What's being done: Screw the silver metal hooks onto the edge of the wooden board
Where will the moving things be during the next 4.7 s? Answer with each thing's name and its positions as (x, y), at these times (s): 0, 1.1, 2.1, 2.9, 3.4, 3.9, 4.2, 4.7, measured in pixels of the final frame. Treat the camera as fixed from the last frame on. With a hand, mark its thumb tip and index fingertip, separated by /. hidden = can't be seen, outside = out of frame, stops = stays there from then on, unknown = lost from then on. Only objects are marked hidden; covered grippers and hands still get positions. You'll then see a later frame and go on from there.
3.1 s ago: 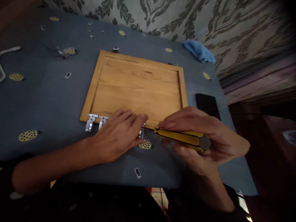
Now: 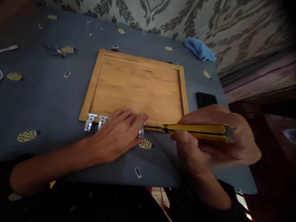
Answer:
yellow and black screwdriver: hidden (177, 127) (176, 124) (189, 125) (184, 123) (179, 123) (176, 127) (176, 122)
left hand: (143, 136)/(144, 123) (144, 137)/(144, 124) (142, 139)/(145, 123) (142, 138)/(145, 122) (142, 136)/(145, 123) (142, 136)/(145, 123) (143, 137)/(146, 123) (180, 114)/(188, 97)

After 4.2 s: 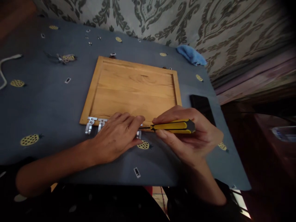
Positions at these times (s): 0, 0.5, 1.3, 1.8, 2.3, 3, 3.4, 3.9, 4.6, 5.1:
yellow and black screwdriver: (167, 127) (166, 122) hidden hidden hidden hidden hidden (189, 128) hidden hidden
left hand: (141, 138)/(143, 125) (168, 116)/(174, 102) (234, 111)/(223, 116) (244, 112)/(232, 121) (229, 165)/(201, 156) (234, 113)/(229, 124) (228, 121)/(227, 126) unknown
right hand: (151, 129)/(158, 123) (152, 130)/(162, 127) (154, 111)/(146, 110) (151, 113)/(145, 114) (151, 113)/(145, 116) (151, 113)/(147, 118) (151, 114)/(146, 117) (151, 113)/(144, 115) stops

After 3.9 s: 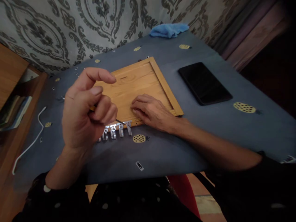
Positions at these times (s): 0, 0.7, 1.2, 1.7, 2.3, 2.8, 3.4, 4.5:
yellow and black screwdriver: (105, 115) hidden hidden hidden (88, 105) (93, 112) (103, 88) (105, 86)
left hand: (112, 85)/(115, 83) (119, 93)/(121, 93) (128, 93)/(127, 94) (140, 97)/(145, 95) (73, 87)/(71, 89) (86, 105)/(86, 107) (97, 98)/(98, 87) (79, 84)/(78, 81)

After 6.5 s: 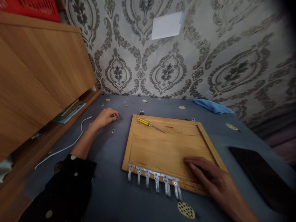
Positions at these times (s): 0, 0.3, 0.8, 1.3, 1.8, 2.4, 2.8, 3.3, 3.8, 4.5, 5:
silver metal hook: (116, 117) (115, 118) (122, 128) (131, 136) (144, 151) (145, 154) (148, 154) (156, 155) (184, 176) (196, 196) (196, 194)
left hand: (119, 118)/(118, 116) (116, 121)/(117, 119) (121, 127)/(121, 123) (130, 134)/(128, 130) (142, 147)/(141, 143) (145, 148)/(143, 146) (143, 147)/(144, 147) (144, 152)/(151, 151) (150, 159)/(154, 156) (178, 195)/(186, 175) (182, 198)/(189, 177)
right hand: (189, 165)/(183, 163) (189, 165)/(183, 163) (187, 164)/(182, 164) (163, 154)/(159, 152) (151, 157)/(147, 154) (150, 159)/(153, 167) (152, 159)/(157, 167) (159, 159)/(162, 167) (187, 182)/(188, 190) (194, 202)/(194, 215) (192, 200)/(192, 213)

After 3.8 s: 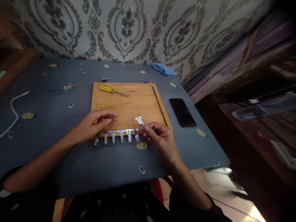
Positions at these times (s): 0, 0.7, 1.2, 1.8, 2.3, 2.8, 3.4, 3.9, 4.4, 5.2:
silver metal hook: (140, 122) (146, 134) stops
left hand: (113, 120)/(118, 118) (137, 138)/(143, 123) (140, 139)/(145, 124) (143, 142)/(147, 124) (142, 140)/(145, 124) (141, 138)/(144, 124) (139, 141)/(144, 123) (140, 140)/(145, 123) (141, 139)/(144, 123) (141, 140)/(146, 124)
right hand: (142, 127)/(143, 132) (147, 138)/(147, 146) (146, 137)/(146, 145) (145, 137)/(146, 145) (145, 136)/(148, 145) (145, 137)/(148, 146) (146, 137)/(147, 145) (146, 137)/(148, 144) (146, 136)/(147, 144) (151, 138)/(146, 134)

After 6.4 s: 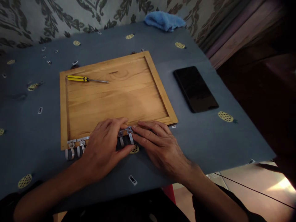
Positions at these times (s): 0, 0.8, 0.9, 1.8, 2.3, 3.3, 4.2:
right hand: (139, 141)/(129, 136) (139, 141)/(129, 136) (138, 141)/(129, 136) (139, 141)/(129, 138) (147, 139)/(140, 145) (139, 141)/(130, 138) (140, 141)/(129, 139)

